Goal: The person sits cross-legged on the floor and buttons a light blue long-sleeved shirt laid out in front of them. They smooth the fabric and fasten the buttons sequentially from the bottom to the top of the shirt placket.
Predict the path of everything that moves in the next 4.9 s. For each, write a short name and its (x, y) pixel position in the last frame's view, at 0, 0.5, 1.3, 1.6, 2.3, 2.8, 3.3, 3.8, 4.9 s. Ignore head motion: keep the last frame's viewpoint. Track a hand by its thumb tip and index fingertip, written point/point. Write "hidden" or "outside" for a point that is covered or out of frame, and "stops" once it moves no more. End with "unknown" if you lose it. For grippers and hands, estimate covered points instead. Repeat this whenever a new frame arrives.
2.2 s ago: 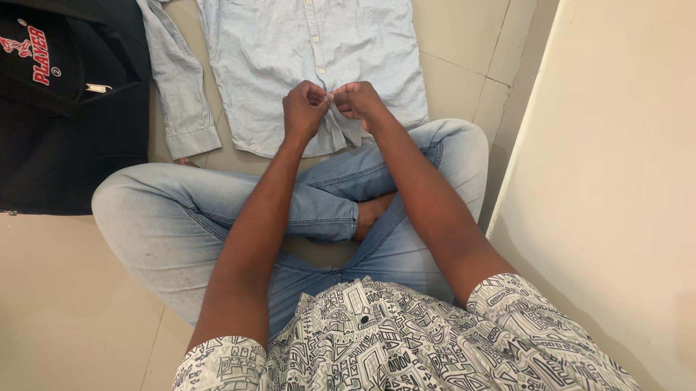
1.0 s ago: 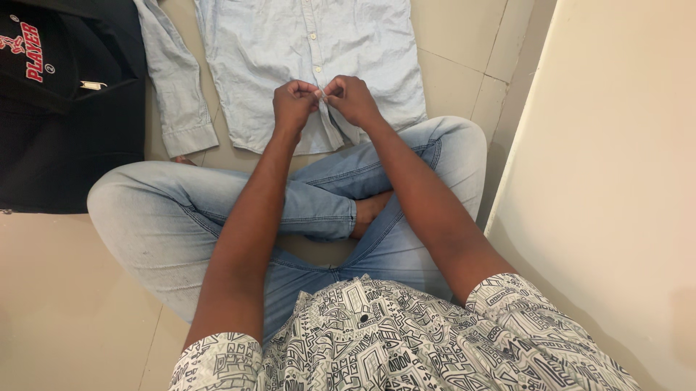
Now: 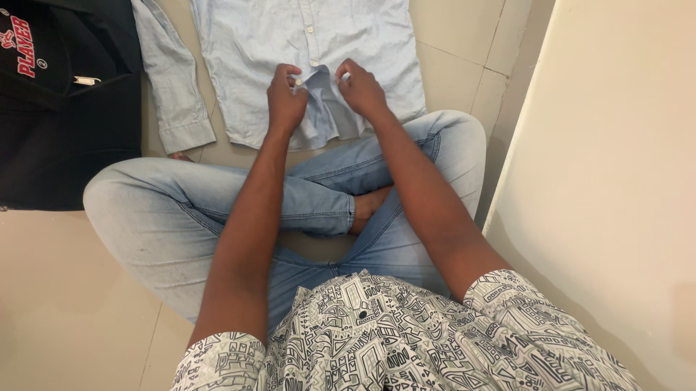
light blue long-sleeved shirt: (310, 36) (308, 36) (309, 47) (314, 45) (309, 22) (311, 21) (310, 19) (312, 23) (315, 33)
left hand: (301, 90)/(297, 73) (315, 121)/(309, 106) (318, 124)/(277, 77) (321, 127)/(275, 73) (330, 125)/(289, 74) (330, 127)/(289, 75) (329, 127)/(288, 74) (329, 110)/(294, 69) (319, 99)/(318, 95)
right hand: (338, 82)/(340, 77) (331, 112)/(338, 103) (345, 103)/(359, 65) (336, 107)/(354, 55) (336, 105)/(351, 58) (335, 106)/(351, 59) (335, 105)/(350, 58) (332, 93)/(342, 56) (330, 111)/(339, 115)

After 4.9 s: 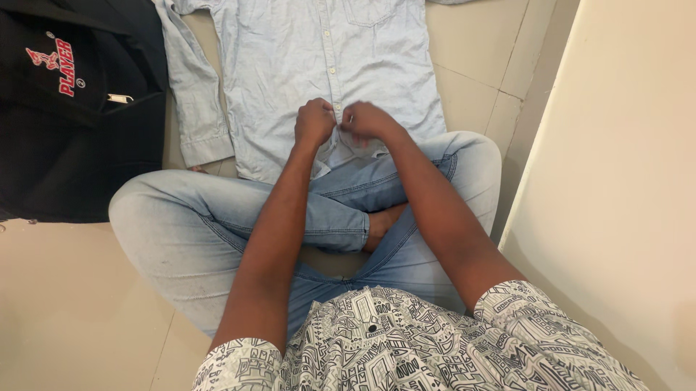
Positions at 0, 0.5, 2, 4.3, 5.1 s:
light blue long-sleeved shirt: (328, 52) (326, 48) (328, 47) (348, 42) (352, 32)
left hand: (331, 115)/(330, 111) (328, 112)/(332, 107) (333, 111)/(328, 101) outside unknown
right hand: (342, 126)/(350, 131) (334, 129)/(344, 108) (352, 126)/(362, 124) (347, 132)/(350, 88) (342, 122)/(353, 95)

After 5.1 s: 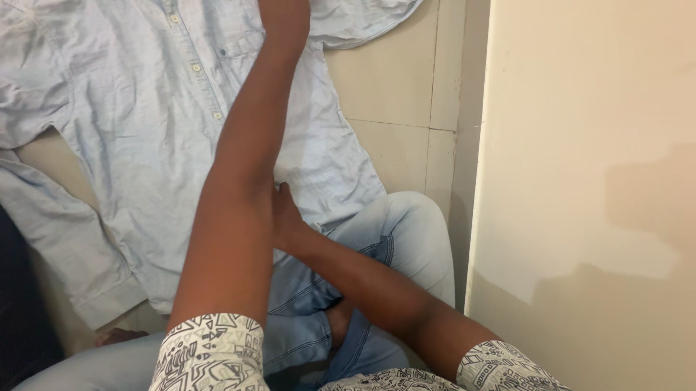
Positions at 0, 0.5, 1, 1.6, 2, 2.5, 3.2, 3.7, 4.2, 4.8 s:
light blue long-sleeved shirt: (212, 112) (198, 108) (193, 110) (215, 142) (200, 152) (199, 173) (204, 175) (204, 169) (205, 165) (194, 161)
right hand: (240, 220)/(242, 183) (235, 223)/(228, 185) (239, 223)/(219, 181) (300, 153)/(312, 101) (299, 173)/(313, 117) (265, 219)/(268, 209) (260, 203)/(262, 164) (255, 208)/(258, 156) (248, 206)/(247, 153) (248, 221)/(252, 212)

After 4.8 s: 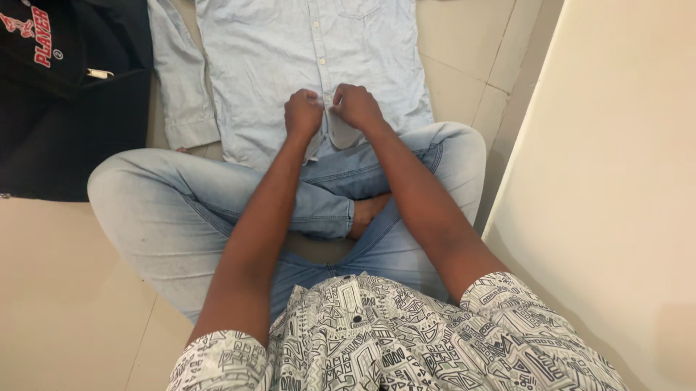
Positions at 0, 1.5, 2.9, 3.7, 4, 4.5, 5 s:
left hand: (316, 103)/(315, 96) (327, 99)/(324, 95) stops
right hand: (333, 110)/(339, 104) (332, 99)/(337, 96) stops

